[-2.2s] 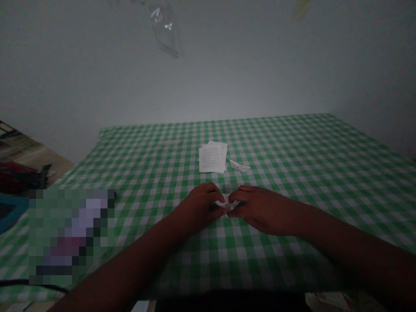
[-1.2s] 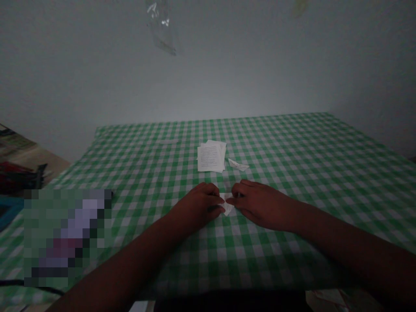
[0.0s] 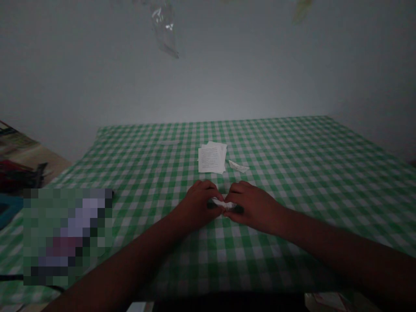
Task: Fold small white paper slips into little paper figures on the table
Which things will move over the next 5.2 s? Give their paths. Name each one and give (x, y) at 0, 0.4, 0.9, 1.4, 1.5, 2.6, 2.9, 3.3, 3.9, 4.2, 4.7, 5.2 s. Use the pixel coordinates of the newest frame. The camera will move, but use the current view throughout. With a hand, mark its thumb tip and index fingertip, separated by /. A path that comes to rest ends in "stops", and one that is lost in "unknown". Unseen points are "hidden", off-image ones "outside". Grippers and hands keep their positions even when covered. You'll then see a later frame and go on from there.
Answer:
small white folded paper slip: (224, 205) (225, 205) (225, 205) (225, 204) (225, 205) (222, 208) (229, 214) (231, 210) (231, 207) stops
left hand: (222, 210)/(224, 202) (223, 210)/(224, 202) (223, 210)/(224, 201) (222, 209)/(225, 202) (221, 208)/(225, 202) (217, 218)/(221, 219) (219, 222)/(229, 219) (223, 215)/(233, 210) (223, 215)/(234, 207) stops
right hand: (226, 214)/(222, 204) (229, 216)/(224, 205) (227, 216)/(223, 204) (227, 215)/(223, 204) (227, 215)/(223, 204) (231, 200)/(233, 194) (231, 197)/(233, 194) (234, 201)/(231, 202) (229, 195)/(230, 198) (229, 196)/(229, 197) (233, 200)/(232, 202) (241, 205)/(241, 210)

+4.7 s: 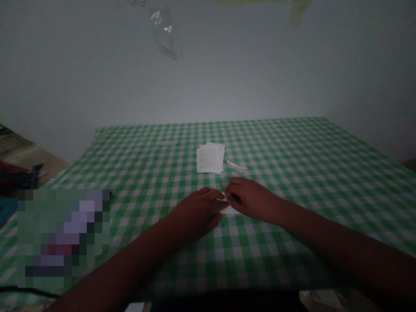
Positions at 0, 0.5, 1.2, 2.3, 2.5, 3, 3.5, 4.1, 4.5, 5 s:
left hand: (220, 215)/(233, 207) (219, 216)/(231, 207) (220, 218)/(232, 207) (219, 219)/(232, 205) (219, 218)/(231, 206) (219, 216)/(229, 207) (218, 215)/(225, 205) (218, 213)/(225, 210) (218, 208)/(224, 206) (222, 207)/(222, 203)
right hand: (231, 200)/(230, 202) (239, 205)/(239, 210) (234, 202)/(235, 205) (230, 198)/(231, 200) (236, 205)/(238, 207) (248, 207)/(245, 210) (237, 213)/(233, 211) (233, 215)/(226, 209) (229, 207)/(226, 208) (228, 202)/(229, 203)

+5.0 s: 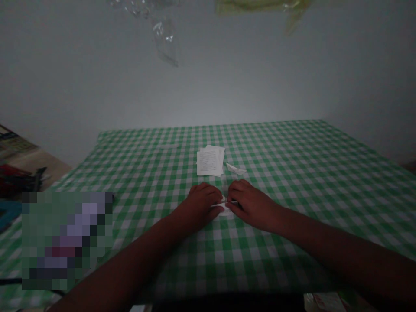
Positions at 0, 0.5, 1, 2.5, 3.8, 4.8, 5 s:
small white folded paper slip: (224, 206) (221, 199) (218, 195) (217, 202) (226, 202) (227, 205) (227, 205)
left hand: (222, 210)/(222, 205) (218, 201)/(218, 196) (216, 198)/(216, 194) (206, 203)/(218, 198) (222, 207)/(225, 203) (220, 212)/(226, 196) (221, 212)/(227, 203)
right hand: (228, 204)/(229, 205) (228, 206)/(226, 205) (226, 221)/(218, 202) (228, 212)/(220, 198) (232, 213)/(224, 196) (229, 191)/(231, 191) (228, 188)/(232, 189)

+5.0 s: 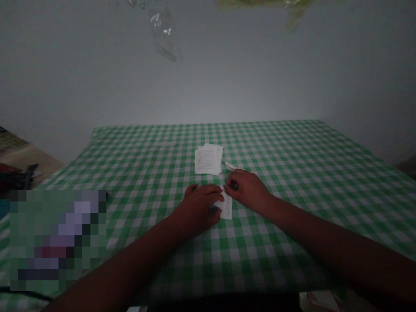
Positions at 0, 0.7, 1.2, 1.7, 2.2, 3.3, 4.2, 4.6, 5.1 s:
small white folded paper slip: (225, 205) (225, 205) (225, 206) (223, 203) (225, 203) (224, 203) (225, 204) (225, 204) (230, 188)
right hand: (226, 187)/(230, 188) (227, 190)/(233, 187) (227, 196)/(232, 191) (226, 216)/(231, 207) (228, 187)/(236, 186) (226, 218)/(234, 210) (228, 185)/(234, 185) (229, 192)/(231, 191) (235, 183)/(239, 180)

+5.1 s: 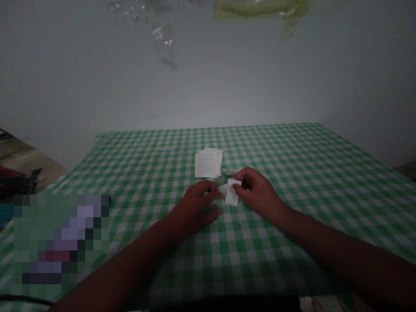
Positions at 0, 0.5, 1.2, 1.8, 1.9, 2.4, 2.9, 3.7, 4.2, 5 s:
small white folded paper slip: (230, 192) (220, 207) (220, 206) (221, 200) (221, 200) (222, 200) (224, 200) (220, 194) (216, 194) (214, 195)
left hand: (218, 212)/(224, 199) (212, 199)/(218, 193) (219, 215)/(220, 205) (218, 207)/(219, 207) (217, 204)/(218, 204) (216, 203)/(216, 204) (215, 208)/(217, 208) (217, 200)/(223, 190) (210, 195)/(216, 189) (208, 199)/(216, 193)
right hand: (235, 186)/(238, 184) (224, 218)/(220, 212) (227, 213)/(220, 208) (225, 204)/(225, 206) (225, 202)/(227, 203) (231, 206)/(233, 207) (235, 205)/(236, 208) (228, 198)/(226, 200) (225, 211)/(213, 203) (226, 221)/(212, 204)

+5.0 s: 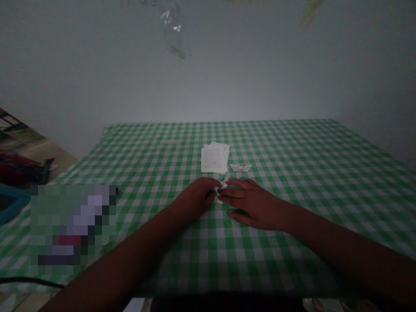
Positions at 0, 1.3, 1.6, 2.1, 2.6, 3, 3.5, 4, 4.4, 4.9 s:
right hand: (231, 216)/(217, 199) (232, 214)/(218, 198) (230, 214)/(218, 198) (232, 213)/(220, 196) (229, 217)/(217, 197) (226, 227)/(216, 200) (227, 226)/(216, 202) (226, 224)/(215, 201) stops

